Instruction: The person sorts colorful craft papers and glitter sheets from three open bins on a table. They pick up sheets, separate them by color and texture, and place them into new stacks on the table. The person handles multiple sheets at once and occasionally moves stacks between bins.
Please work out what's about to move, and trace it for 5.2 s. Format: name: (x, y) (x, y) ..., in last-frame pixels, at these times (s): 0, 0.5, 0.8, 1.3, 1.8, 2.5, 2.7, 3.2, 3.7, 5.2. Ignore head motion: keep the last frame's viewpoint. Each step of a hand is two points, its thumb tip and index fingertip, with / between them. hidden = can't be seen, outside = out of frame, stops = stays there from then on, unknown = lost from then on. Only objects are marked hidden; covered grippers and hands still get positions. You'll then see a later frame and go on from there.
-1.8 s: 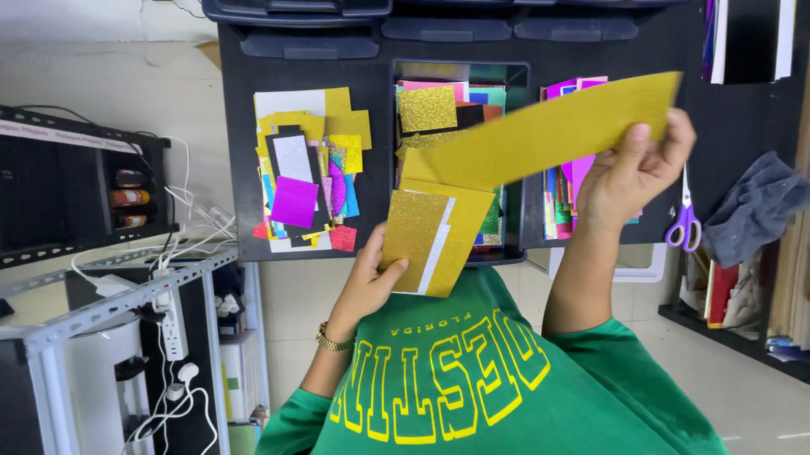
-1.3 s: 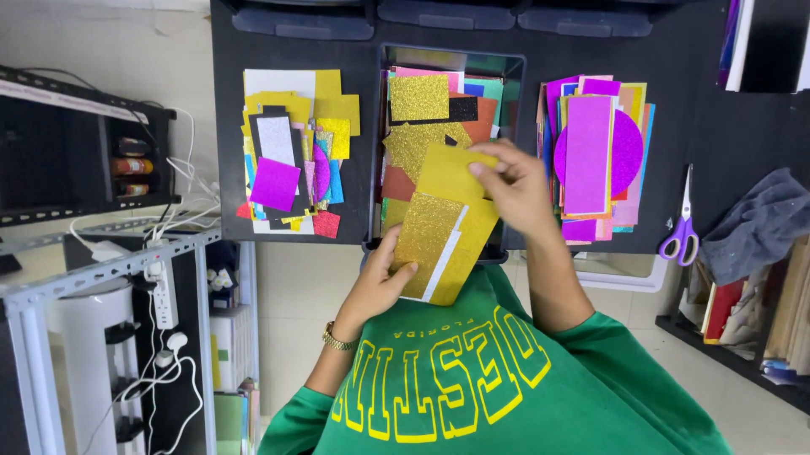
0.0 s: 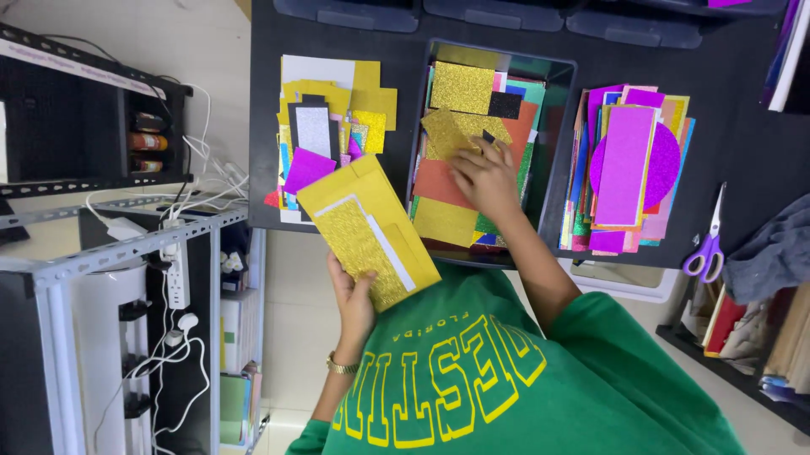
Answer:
stack of yellow and gold glitter sheets: (368, 233) (355, 162) (343, 166) (288, 198) (329, 202) (515, 180) (607, 181) (635, 163) (647, 160) (623, 165)
gold glitter piece: (447, 136) (351, 211) (337, 200) hidden hidden hidden hidden hidden hidden hidden
gold glitter rectangle: (461, 87) (461, 87) (461, 87) (438, 89) (391, 193) (497, 194) hidden hidden hidden hidden
black glitter strip: (504, 105) (504, 105) (504, 105) (504, 105) (504, 105) (504, 105) (504, 105) (504, 105) (493, 94) (360, 190)
left hand: (368, 271)/(336, 242) (349, 210)/(322, 182) (350, 210)/(312, 187) (294, 243)/(255, 226) (315, 235)/(292, 207) (507, 220)/(496, 176) (573, 227)/(560, 180) (473, 193)/(435, 157) (495, 109)/(485, 66) (371, 215)/(352, 193)
right hand: (451, 168)/(450, 163) (372, 252)/(368, 251) (360, 267)/(360, 261) (430, 115)/(437, 81) (393, 208)/(388, 218) (515, 229)/(537, 194) (597, 223)/(631, 194) (637, 193)/(686, 165) (669, 181)/(698, 165) (447, 198)/(456, 158)

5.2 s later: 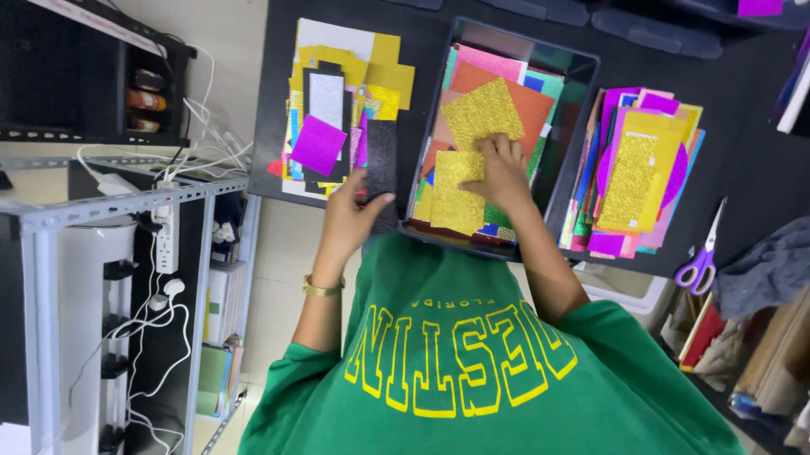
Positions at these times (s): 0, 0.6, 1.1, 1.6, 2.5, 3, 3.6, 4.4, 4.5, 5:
black glitter strip: (381, 171) (317, 124) (319, 118) stops
gold glitter square: (458, 190) (458, 195) (435, 164) (378, 172) (409, 234) (387, 189) (325, 163) (329, 148) (307, 149) (272, 155)
second gold glitter square: (482, 116) (482, 116) (484, 118) (491, 102) (413, 223) (392, 182) (388, 166) hidden hidden hidden
peach paper square: hidden hidden hidden (473, 141) (468, 123) (443, 140) (359, 196) (340, 163) (321, 164) (288, 167)
small orange square: hidden hidden hidden hidden (486, 99) (486, 99) (473, 115) (374, 191) (357, 188) (321, 191)
small black rectangle: hidden hidden (457, 189) (457, 189) (457, 189) (457, 189) (457, 189) (457, 189) (448, 187) (442, 163)
small blue glitter strip: hidden (448, 204) (448, 204) (448, 204) (448, 204) (448, 204) (448, 204) (448, 204) (448, 204) (472, 165)
left hand: (389, 197)/(371, 173) (326, 157)/(295, 129) (430, 177)/(419, 149) (369, 188)/(355, 157) (400, 253)/(386, 214) (370, 205)/(347, 187) (362, 202)/(324, 189) (371, 193)/(326, 180) (353, 190)/(302, 184) (314, 198)/(269, 188)
right hand: (461, 189)/(475, 150) (462, 199)/(475, 162) (499, 99)/(523, 89) (515, 112)/(531, 99) (470, 140)/(497, 109) (467, 150)/(479, 125) (476, 145)/(488, 84) (447, 165)/(462, 149) (463, 178)/(485, 158) (472, 173)/(483, 159)

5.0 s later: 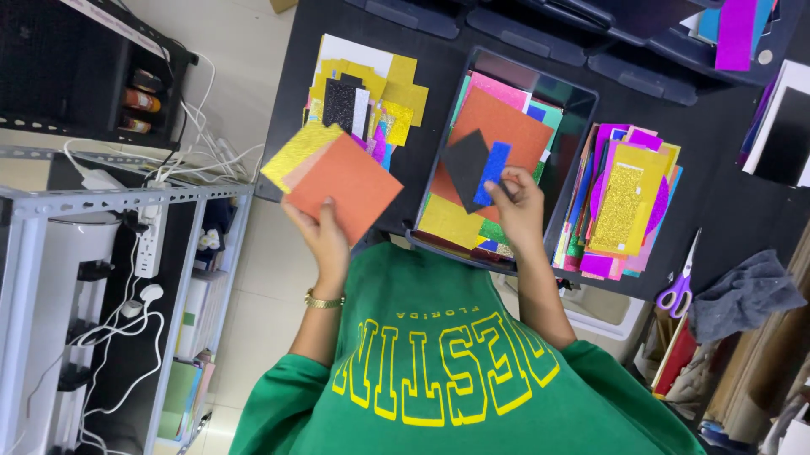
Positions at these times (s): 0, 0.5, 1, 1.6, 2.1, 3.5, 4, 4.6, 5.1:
gold glitter square: (295, 153) (301, 159) (199, 172) (377, 169) (592, 196) (646, 174) (638, 174) stops
small orange square: (344, 190) (349, 181) (257, 188) (438, 165) (630, 234) (657, 207) (641, 210) stops
small black rectangle: (467, 168) (320, 203) (223, 212) (395, 194) (599, 228) (639, 232) (621, 231) stops
small blue glitter strip: (492, 173) (376, 193) (324, 140) (339, 139) stops
large orange glitter sheet: (500, 145) (500, 145) (500, 145) (500, 145) (500, 145) (468, 146) (276, 142) (328, 120) (383, 77)
small green glitter sheet: hidden hidden hidden (515, 206) (515, 206) (515, 206) (482, 165) (580, 111) (384, 148)
left hand: (332, 198)/(287, 185) (325, 197)/(291, 196) (226, 206)/(179, 208) (397, 197)/(353, 179) (599, 238)/(599, 212) (465, 167)/(444, 148) (297, 208)/(274, 187) (304, 173)/(270, 145) (374, 169)/(313, 153)
right hand: (486, 184)/(497, 171) (375, 202)/(384, 197) (321, 154)/(341, 140) (426, 197)/(428, 167) (623, 246)/(649, 218) (650, 225)/(700, 197) (498, 182)/(511, 126) (614, 145)/(632, 123) (445, 169)/(459, 147)

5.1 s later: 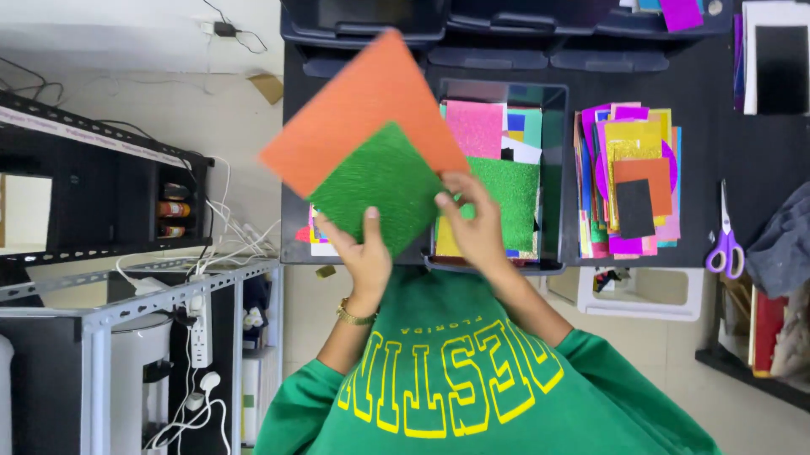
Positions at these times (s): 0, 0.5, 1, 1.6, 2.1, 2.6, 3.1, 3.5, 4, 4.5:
large orange glitter sheet: (364, 133) (210, 179) (352, 137) (448, 117) (450, 115) (361, 139) (168, 127) (139, 168) (314, 105) (517, 145)
small green glitter sheet: (380, 192) (251, 224) (360, 197) hidden hidden (406, 192) hidden hidden hidden hidden
large green glitter sheet: (500, 202) (487, 207) (559, 109) (450, 185) (455, 179) (406, 148) (272, 163) (239, 195) (360, 163) (487, 219)
long pink glitter sheet: (473, 131) (473, 131) (473, 131) (473, 131) (473, 131) (473, 131) (473, 131) (462, 169) (570, 122) (497, 100)
left hand: (376, 213)/(319, 214) (249, 243)/(199, 264) (349, 213)/(296, 201) (426, 220)/(396, 192) (437, 218)/(403, 195) (401, 215)/(347, 221) (310, 215)/(263, 244) (276, 239)/(234, 271) (352, 222)/(305, 213) (465, 218)/(440, 179)
right hand: (437, 196)/(444, 173) (504, 189)/(506, 168) (601, 161)/(614, 151) (521, 200)/(535, 176) (535, 190)/(548, 162) (457, 202)/(455, 171) (459, 191)/(480, 160) (486, 184)/(510, 169) (579, 168)/(586, 151) (543, 188)/(543, 175)

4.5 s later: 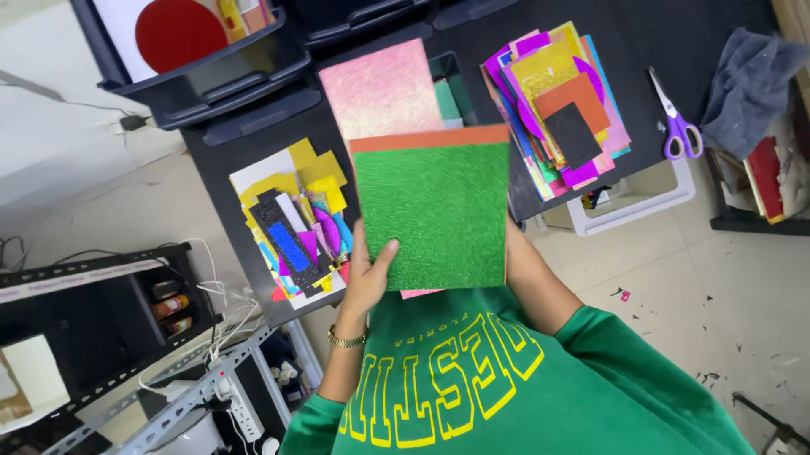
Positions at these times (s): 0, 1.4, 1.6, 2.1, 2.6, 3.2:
large orange glitter sheet: (428, 138) (574, 82) (557, 81) (667, 28) outside (704, 17)
large green glitter sheet: (433, 217) (600, 136) (587, 135) (672, 93) (723, 39) (690, 65)
long pink glitter sheet: (385, 107) (739, 45) (752, 51) (763, 41) stops
left hand: (400, 238)/(364, 208) (582, 175)/(558, 165) (570, 173)/(545, 161) (658, 114)/(631, 96) (615, 77)/(596, 48) (607, 84)/(591, 52)
right hand: (460, 179)/(455, 165) (767, 49)/(764, 40) (764, 57)/(799, 25) (690, 117)/(699, 78) (713, 82)/(764, 52) (696, 96)/(721, 73)

